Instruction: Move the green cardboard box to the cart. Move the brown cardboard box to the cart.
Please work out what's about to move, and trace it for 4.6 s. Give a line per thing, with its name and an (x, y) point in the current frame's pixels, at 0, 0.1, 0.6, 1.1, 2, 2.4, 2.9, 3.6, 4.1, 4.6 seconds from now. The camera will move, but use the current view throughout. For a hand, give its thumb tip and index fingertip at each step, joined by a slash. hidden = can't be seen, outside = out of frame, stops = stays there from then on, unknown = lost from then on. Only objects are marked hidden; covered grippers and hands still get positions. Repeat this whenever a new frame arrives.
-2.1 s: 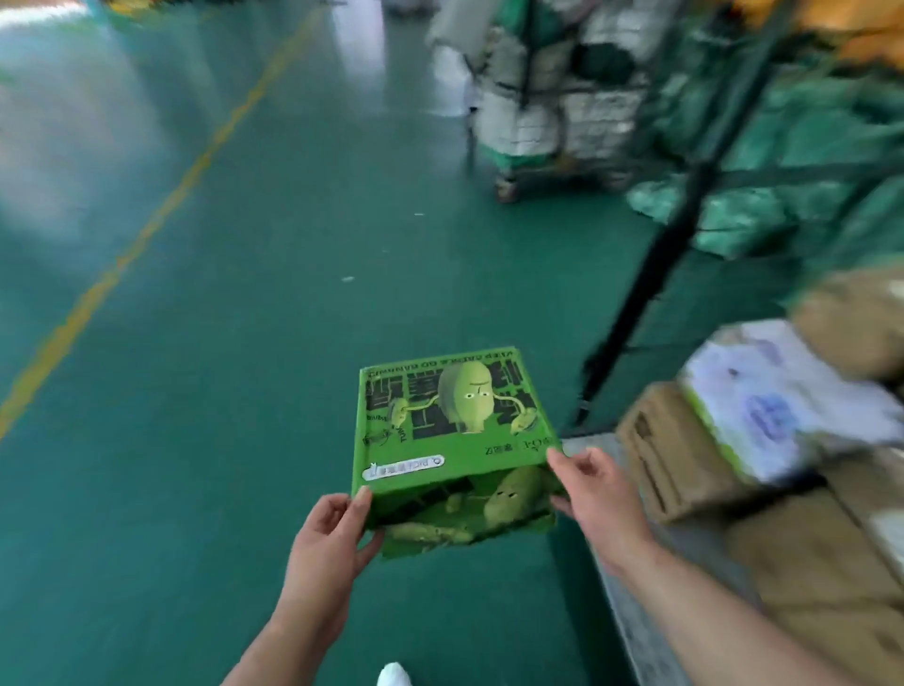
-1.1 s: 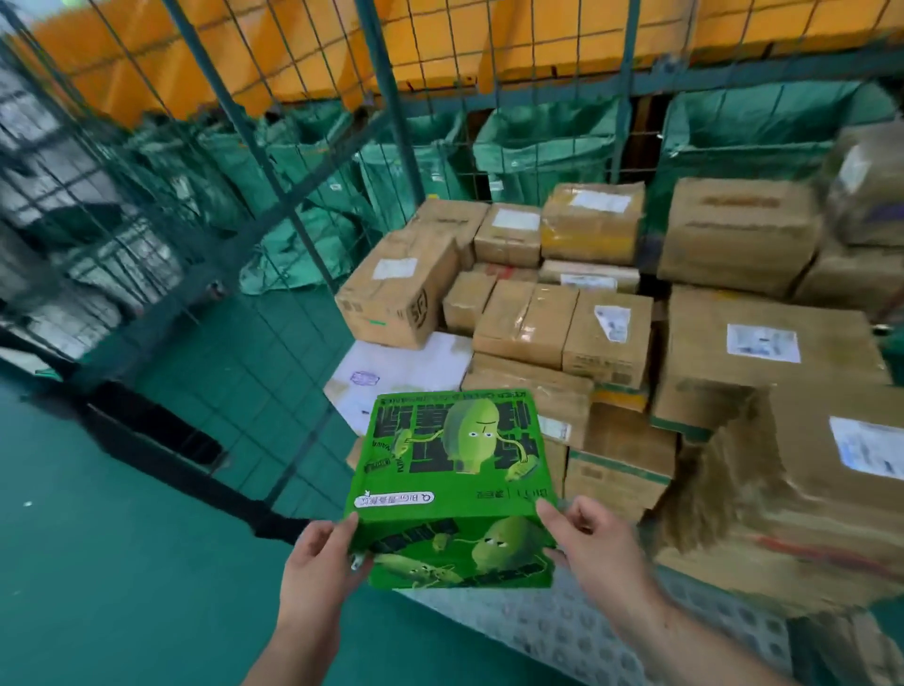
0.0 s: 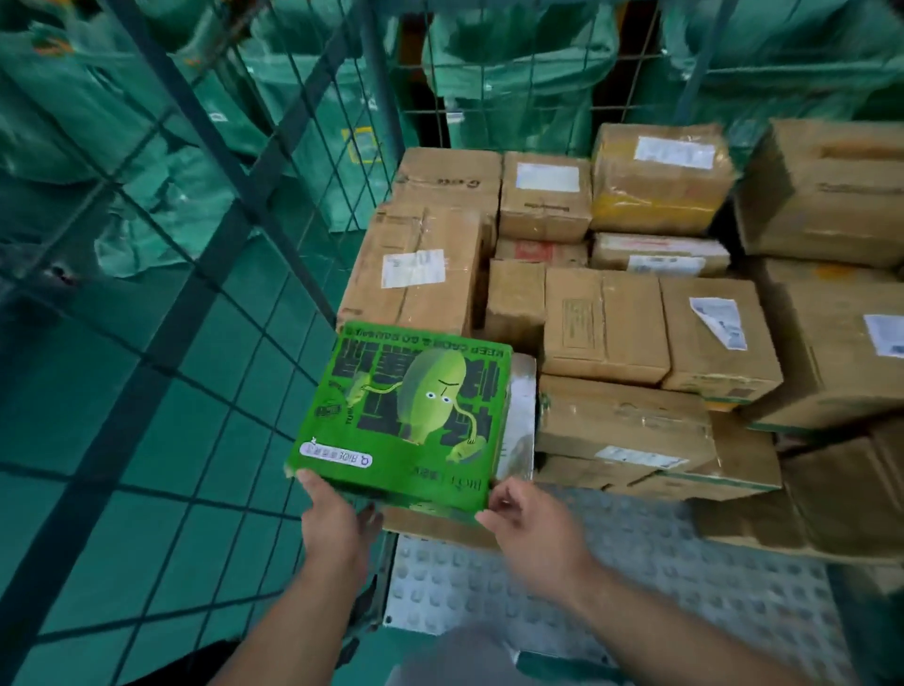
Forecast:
left hand: (304, 465)/(334, 482) (323, 481)/(356, 482) (572, 566)/(578, 590) outside outside outside outside outside outside unknown
right hand: (477, 514)/(488, 518) (470, 511)/(479, 511) (616, 570)/(611, 569) outside outside unknown

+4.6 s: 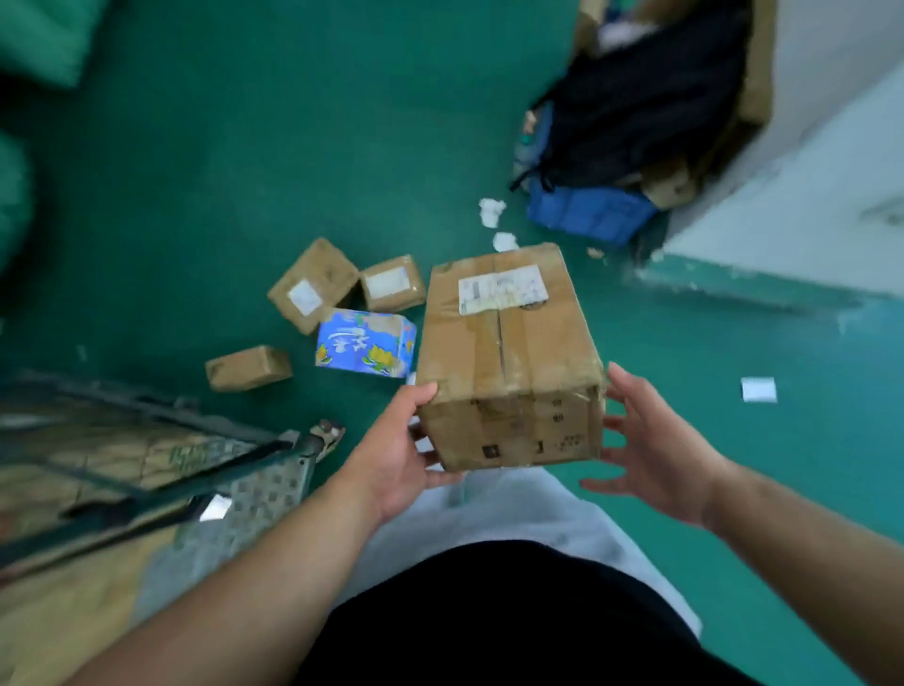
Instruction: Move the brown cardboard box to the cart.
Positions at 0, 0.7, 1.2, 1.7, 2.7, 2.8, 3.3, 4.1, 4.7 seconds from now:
large taped brown cardboard box: (508, 354) outside outside outside outside outside outside outside hidden
left hand: (443, 393)/(451, 404) outside outside outside outside outside outside outside outside
right hand: (602, 367)/(573, 386) outside outside outside outside outside outside outside outside

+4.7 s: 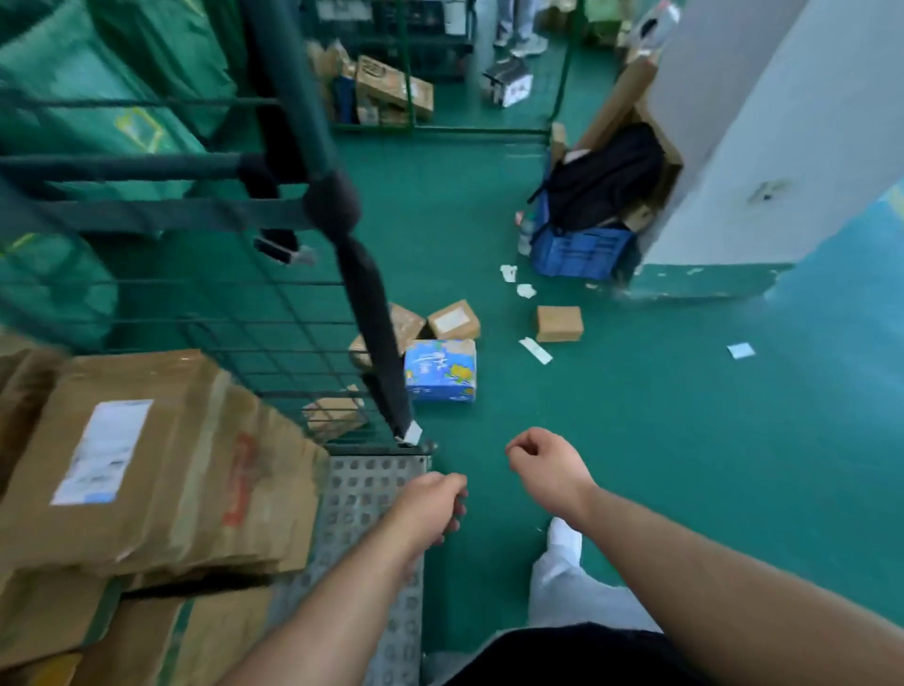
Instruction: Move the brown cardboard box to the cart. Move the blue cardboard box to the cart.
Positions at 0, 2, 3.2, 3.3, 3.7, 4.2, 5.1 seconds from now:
blue mango box: (441, 369) (454, 360) (591, 345) (591, 345) (595, 360) (626, 350) (698, 365)
left hand: (459, 482)/(464, 495) (428, 349)/(422, 349) (549, 340)/(546, 344) (552, 348)/(548, 358) (561, 379)/(566, 380) (581, 354)/(575, 364) (610, 385)/(646, 403)
right hand: (517, 451)/(509, 458) (477, 349)/(473, 351) (593, 367)/(594, 372) (608, 364)/(614, 370) (618, 375)/(625, 369) (651, 359)/(645, 369) (713, 304)/(700, 317)

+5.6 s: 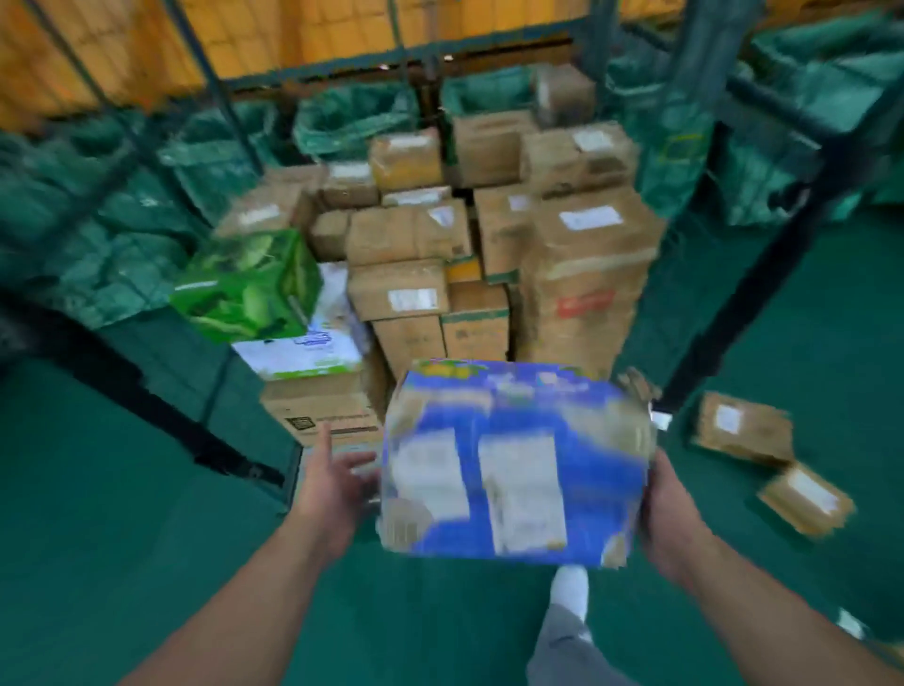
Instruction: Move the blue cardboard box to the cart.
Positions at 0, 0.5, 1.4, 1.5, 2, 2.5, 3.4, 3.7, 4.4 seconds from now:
blue mango box: (517, 463) (460, 369) (371, 195) (355, 181) (322, 152) (328, 148) (326, 144) (334, 151) (326, 148)
left hand: (332, 424)/(381, 456) (365, 324)/(396, 361) (332, 222)/(328, 225) (320, 206)/(320, 213) (306, 181)/(299, 177) (317, 189)/(308, 186) (296, 181)/(287, 200) (308, 168)/(292, 196) (352, 195)/(353, 204)
right hand: (631, 442)/(594, 452) (525, 319)/(504, 348) (411, 192)/(420, 214) (397, 182)/(404, 197) (362, 179)/(368, 182) (362, 155)/(372, 181) (356, 161)/(367, 168) (368, 165)/(368, 178) (386, 222)/(381, 233)

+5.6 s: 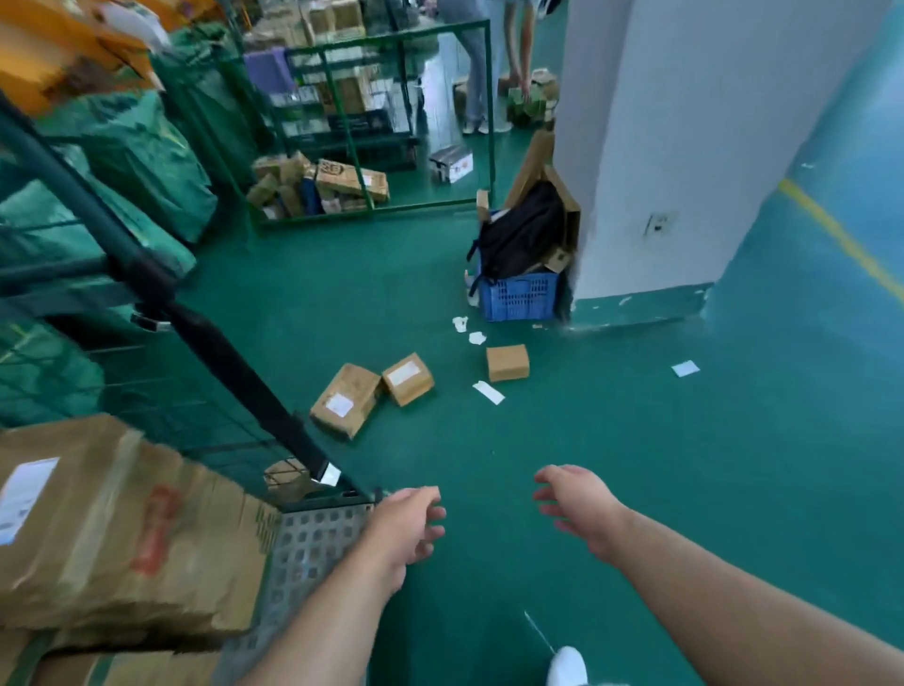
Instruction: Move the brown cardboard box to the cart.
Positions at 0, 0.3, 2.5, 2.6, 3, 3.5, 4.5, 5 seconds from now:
small brown box with white label: (407, 379) (407, 379) (407, 379) (411, 379) (419, 377) (421, 350) (460, 327) (442, 432)
small plain brown box: (507, 362) (507, 362) (525, 384) (521, 381) (503, 370) (476, 354) (528, 300) (512, 350)
left hand: (434, 493)/(439, 501) (434, 446)/(436, 455) (401, 352)/(398, 377) (401, 359)/(393, 383) (415, 358)/(412, 369) (419, 329)/(415, 343) (444, 288)/(450, 317) (383, 403)/(403, 431)
right hand: (544, 476)/(535, 481) (535, 419)/(529, 426) (535, 376)/(537, 380) unknown

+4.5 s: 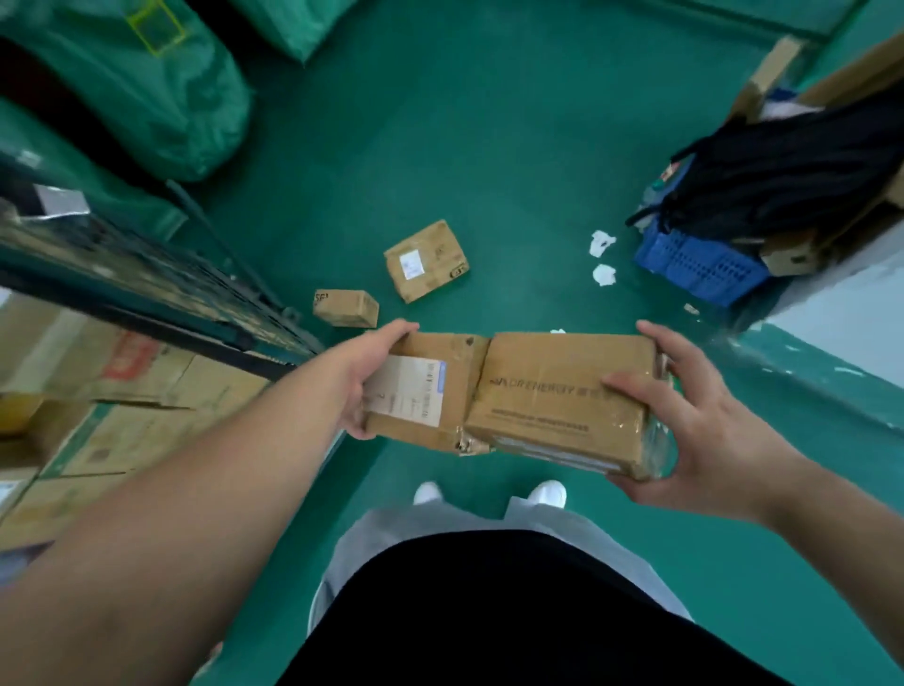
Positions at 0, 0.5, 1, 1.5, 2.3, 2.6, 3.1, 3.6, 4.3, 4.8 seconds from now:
small brown box with white label: (421, 390) (256, 549) outside outside outside outside outside outside outside outside
small plain brown box: (568, 400) (288, 641) outside outside outside outside outside outside outside outside
left hand: (425, 329)/(414, 371) (169, 505)/(222, 512) outside outside outside outside outside outside outside outside
right hand: (611, 483)/(602, 370) (394, 639)/(390, 478) outside outside outside outside outside outside outside outside

